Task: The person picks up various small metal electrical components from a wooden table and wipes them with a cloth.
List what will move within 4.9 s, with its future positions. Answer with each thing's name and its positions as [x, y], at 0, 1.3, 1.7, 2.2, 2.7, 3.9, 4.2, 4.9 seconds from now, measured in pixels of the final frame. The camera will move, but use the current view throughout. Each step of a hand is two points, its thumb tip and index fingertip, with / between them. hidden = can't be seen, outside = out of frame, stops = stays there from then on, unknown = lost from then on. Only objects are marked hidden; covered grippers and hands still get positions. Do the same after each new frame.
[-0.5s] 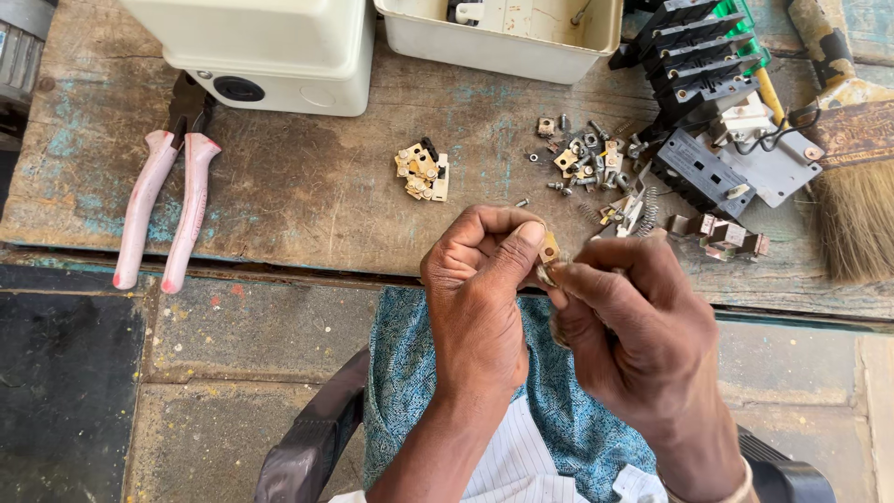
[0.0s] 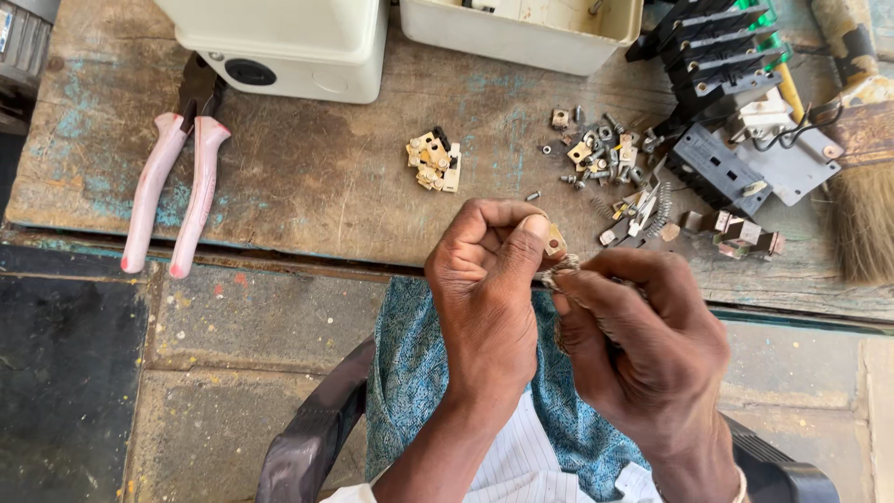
dirty brown-grey cloth: [576, 293] [582, 292] [583, 311] [594, 334] [594, 286] [608, 289] [607, 294] [576, 270]
flat brass contact strip with hole: [553, 242] [543, 246] [576, 251] [581, 244] [581, 254] hidden hidden [559, 257]
left hand: [542, 224]/[542, 227] [525, 232]/[524, 243] [558, 237]/[557, 239] [569, 246]/[565, 254] [559, 247]/[560, 262] [570, 264]/[574, 179] [570, 266]/[583, 186] [563, 255]/[566, 263]
right hand: [565, 288]/[565, 272] [549, 285]/[550, 268] [583, 257]/[597, 244] [703, 250]/[682, 236] [645, 269]/[637, 253] [630, 245]/[641, 236] [628, 245]/[635, 240] [584, 269]/[598, 253]

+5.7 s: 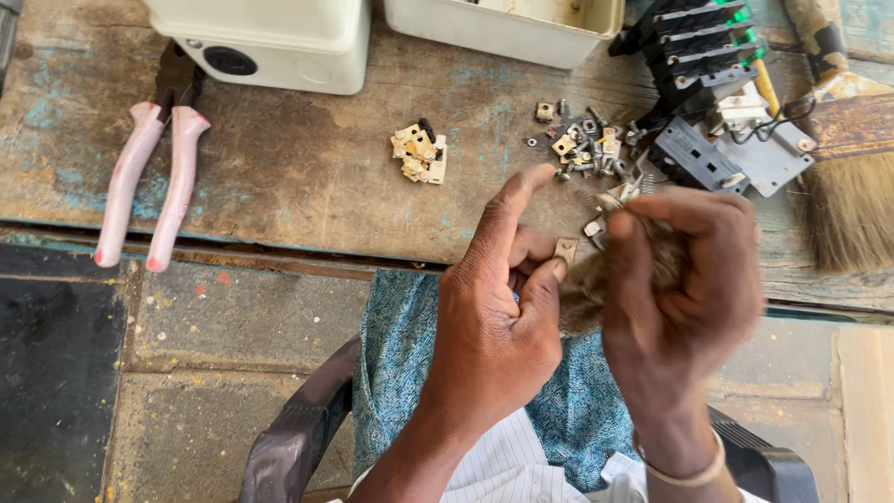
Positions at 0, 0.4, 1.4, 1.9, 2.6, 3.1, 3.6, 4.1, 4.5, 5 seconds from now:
dirty brown-grey cloth: [615, 272] [603, 274] [572, 330] [606, 313] [612, 314] [639, 242] [626, 244] [617, 207] [619, 260] [579, 223]
flat brass contact strip with hole: [566, 251] [558, 250] [541, 246] [498, 193] [454, 138] stops
small brass terminal piece: [563, 144] [563, 144] [563, 144] [563, 144] hidden hidden hidden hidden [571, 197] hidden
left hand: [556, 262]/[554, 172] [548, 259]/[530, 164] [530, 234]/[524, 187] [477, 160]/[487, 144] [556, 161]/[564, 135] [608, 199]/[627, 151] [584, 211]/[570, 139] [581, 212]/[565, 149] [567, 201]/[587, 181] [565, 210]/[570, 203]
right hand: [617, 212]/[633, 215] [588, 229]/[594, 231] [572, 293]/[584, 284] [582, 285]/[596, 266] [628, 279]/[642, 257] [637, 219]/[654, 193] [660, 218]/[658, 197] [600, 205]/[603, 184] [684, 222]/[682, 196] [575, 217]/[587, 206]

